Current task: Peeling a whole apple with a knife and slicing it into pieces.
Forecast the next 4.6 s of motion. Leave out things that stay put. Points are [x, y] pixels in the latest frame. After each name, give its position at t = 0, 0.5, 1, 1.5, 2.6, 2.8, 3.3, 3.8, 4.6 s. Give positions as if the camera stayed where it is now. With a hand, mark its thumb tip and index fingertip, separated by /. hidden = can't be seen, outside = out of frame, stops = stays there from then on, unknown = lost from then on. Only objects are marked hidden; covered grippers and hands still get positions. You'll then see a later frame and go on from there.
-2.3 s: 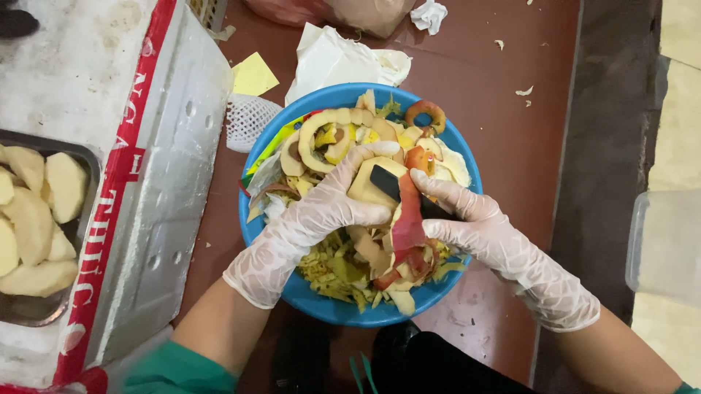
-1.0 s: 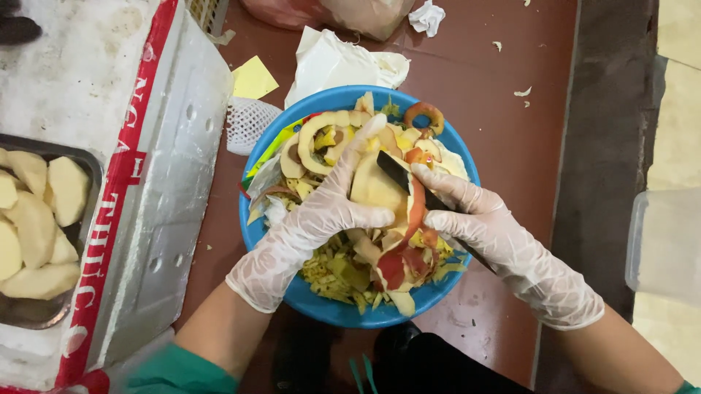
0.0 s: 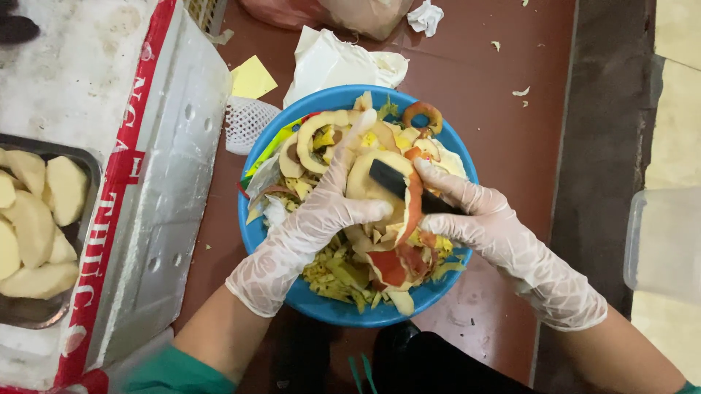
black-bladed knife: [429, 202] [439, 207] [432, 203] [439, 205] [459, 187] [455, 193] [423, 213] [422, 203] [433, 207]
apple: [380, 186] [385, 189] [383, 185] [381, 185] [361, 170] [361, 172] [373, 182] [375, 179] [375, 185]
left hand: [389, 213]/[369, 115] [406, 230]/[377, 125] [391, 212]/[382, 119] [390, 219]/[367, 115] [336, 157]/[339, 138] [331, 157]/[346, 144] [349, 161]/[375, 156] [361, 173]/[362, 137] [362, 188]/[359, 147]
right hand: [429, 222]/[418, 166] [430, 218]/[421, 166] [432, 226]/[424, 160] [439, 220]/[419, 163] [435, 187]/[449, 137] [444, 212]/[446, 145] [412, 235]/[415, 168] [414, 218]/[418, 153] [423, 205]/[418, 160]

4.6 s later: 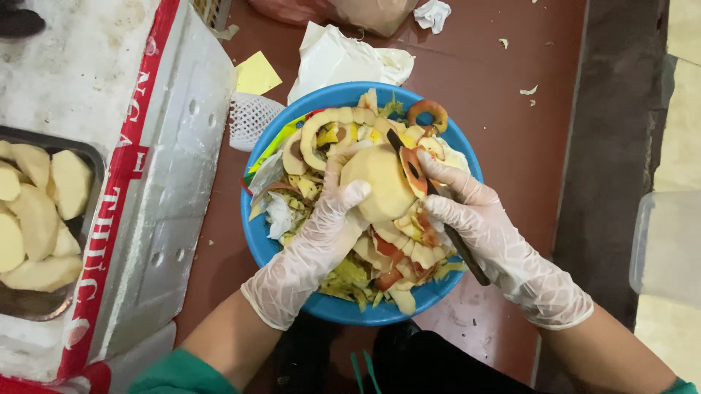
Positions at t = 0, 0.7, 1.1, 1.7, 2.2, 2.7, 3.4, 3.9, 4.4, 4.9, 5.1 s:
black-bladed knife: [437, 206] [427, 239] [404, 238] [411, 243] [413, 230] [446, 232] [449, 243] [485, 247] [424, 289] [405, 263] [405, 265]
apple: [379, 183] [353, 192] [349, 192] [344, 198] [357, 220] [350, 209] [353, 202] [360, 227] [366, 221] [367, 210] [369, 209]
left hand: [366, 186]/[363, 144] [315, 179]/[353, 163] [307, 185]/[343, 163] [304, 182]/[350, 177] [339, 188]/[369, 196] [324, 182]/[356, 189] [315, 184]/[342, 173] [330, 213]/[337, 189] [365, 221]/[352, 177] [377, 213]/[359, 164] [384, 222]/[363, 161]
right hand: [428, 203]/[423, 157] [414, 245]/[420, 164] [388, 260]/[409, 181] [394, 264]/[401, 186] [391, 252]/[397, 180] [435, 218]/[418, 185] [439, 217]/[424, 209] [486, 246]/[491, 169] [430, 298]/[415, 210] [402, 273]/[400, 195] [397, 269]/[399, 192]

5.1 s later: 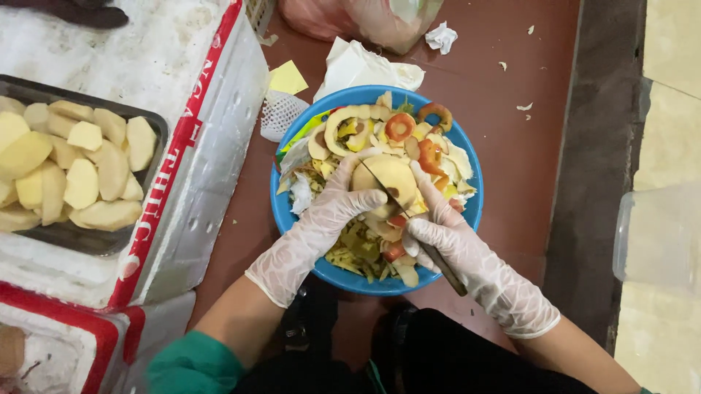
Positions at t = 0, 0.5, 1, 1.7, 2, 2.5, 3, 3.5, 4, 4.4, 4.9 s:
black-bladed knife: [414, 228] [407, 228] [406, 221] [414, 218] [419, 221] [433, 215] [440, 220] [445, 230] [419, 238] [421, 233] [417, 227]
apple: [384, 185] [385, 190] [387, 191] [397, 188] [403, 187] [391, 195] [372, 191] [383, 197] [382, 198] [386, 201] [384, 209]
left hand: [397, 194]/[381, 146] [399, 192]/[384, 157] [400, 195]/[380, 152] [413, 189]/[365, 131] [420, 192]/[372, 129] [386, 192]/[379, 144] [358, 172]/[368, 154] [371, 155]/[384, 164] [368, 159]/[391, 168] [367, 167]/[385, 172] [374, 186]/[389, 185]
right hand: [408, 228]/[412, 169] [400, 222]/[409, 167] [400, 219]/[411, 164] [408, 214]/[416, 168] [412, 215]/[417, 171] [442, 201]/[423, 197] [444, 196]/[430, 227] [434, 229]/[427, 183] [413, 247]/[406, 193] [400, 242]/[406, 192] [397, 233]/[402, 191]

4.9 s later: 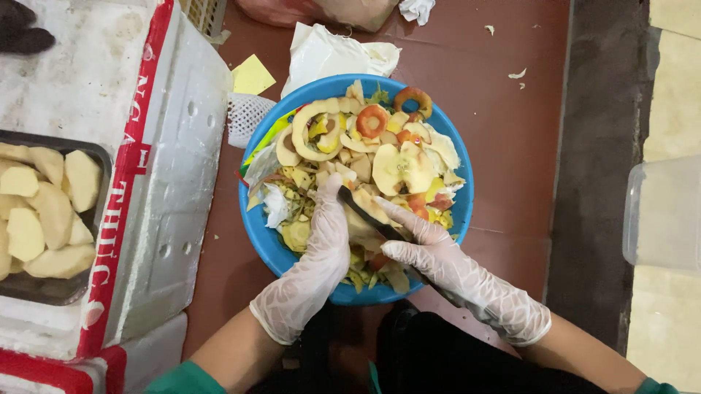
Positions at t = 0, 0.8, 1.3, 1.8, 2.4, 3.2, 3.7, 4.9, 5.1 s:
black-bladed knife: [394, 235] [408, 240] [397, 251] [400, 244] [413, 242] [393, 246] [403, 245] [376, 253] [373, 255]
apple: [361, 214] [368, 219] [359, 214] [367, 225] [361, 222] [360, 216] [354, 205] [332, 203] [336, 204]
left hand: [346, 193]/[366, 187] [361, 172]/[381, 182] [350, 168]/[368, 171] [351, 178]/[373, 181] [356, 180]/[379, 198] [341, 188]/[337, 178] [391, 214]/[341, 143] [308, 172]/[330, 163] [319, 172]/[338, 165]
right hand: [371, 246]/[375, 196] [404, 227]/[401, 177] [369, 267]/[366, 204] [385, 246]/[378, 200] [410, 228]/[389, 201] [383, 241]/[375, 202] [393, 230]/[384, 204] [366, 273]/[361, 197] [359, 269]/[358, 184]

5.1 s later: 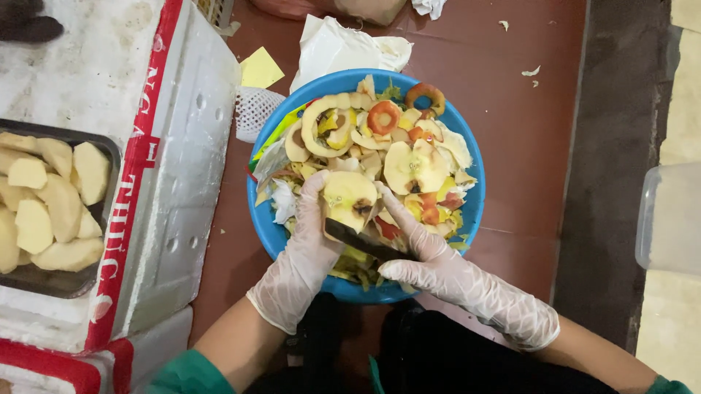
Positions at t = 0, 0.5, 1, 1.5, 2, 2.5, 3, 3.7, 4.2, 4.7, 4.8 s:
black-bladed knife: [389, 254] [397, 243] [412, 233] [427, 234] [407, 229] [407, 225] [413, 230] [399, 237] [392, 227] [371, 249] [362, 251]
apple: [349, 201] [360, 211] [375, 212] [363, 188] [371, 197] [377, 198] [382, 207] [366, 213] [337, 216] [325, 210] [327, 206]
left hand: [334, 169]/[352, 161] [343, 177]/[362, 171] [363, 182]/[378, 179] [365, 204]/[383, 184] [385, 217]/[376, 169] [399, 218]/[373, 159] [399, 246]/[400, 160] [373, 238]/[379, 186] [336, 235]/[325, 180] [306, 193]/[323, 162] [307, 189]/[327, 159]
right hand: [374, 268]/[374, 181] [381, 264]/[369, 186] [423, 258]/[396, 189] [422, 228]/[405, 177] [397, 236]/[407, 164] [399, 230]/[413, 160] [410, 237]/[414, 169] [393, 234]/[391, 179] [380, 205]/[377, 170] [370, 246]/[359, 194] [362, 257]/[350, 201]

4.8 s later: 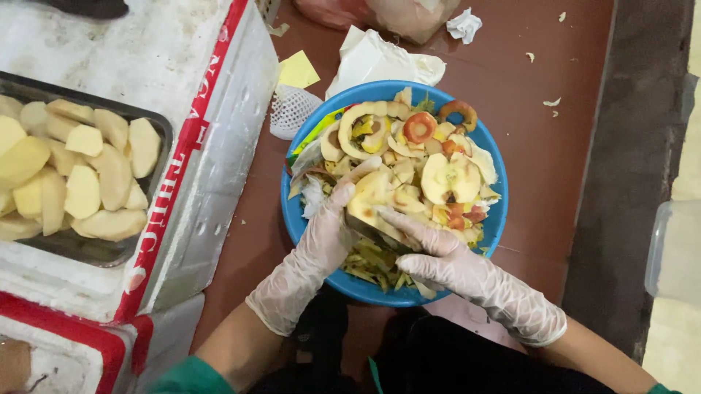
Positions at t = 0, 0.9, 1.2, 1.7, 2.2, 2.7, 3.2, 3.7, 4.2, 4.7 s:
black-bladed knife: [400, 247] [424, 244] [452, 238] [429, 244] [423, 242] [443, 233] [433, 235] [432, 235] [428, 234] [436, 232]
apple: [370, 201] [386, 213] [374, 200] [377, 198] [386, 201] [398, 197] [400, 195] [397, 200] stops
left hand: [355, 183]/[375, 157] [385, 179]/[396, 171] [359, 172]/[386, 171] [400, 218]/[367, 177] [372, 188]/[380, 167] [380, 174]/[382, 174] [389, 177]/[388, 163] [397, 192]/[392, 175] [388, 186]/[381, 177] [393, 184]/[386, 175]
right hand: [402, 252]/[391, 199] [420, 237]/[402, 207] [441, 221]/[429, 198] [421, 258]/[419, 189] [420, 256]/[411, 194] [441, 231]/[424, 188] [428, 236]/[419, 186] [426, 233]/[420, 187] [421, 230]/[420, 179] [433, 216]/[420, 173]

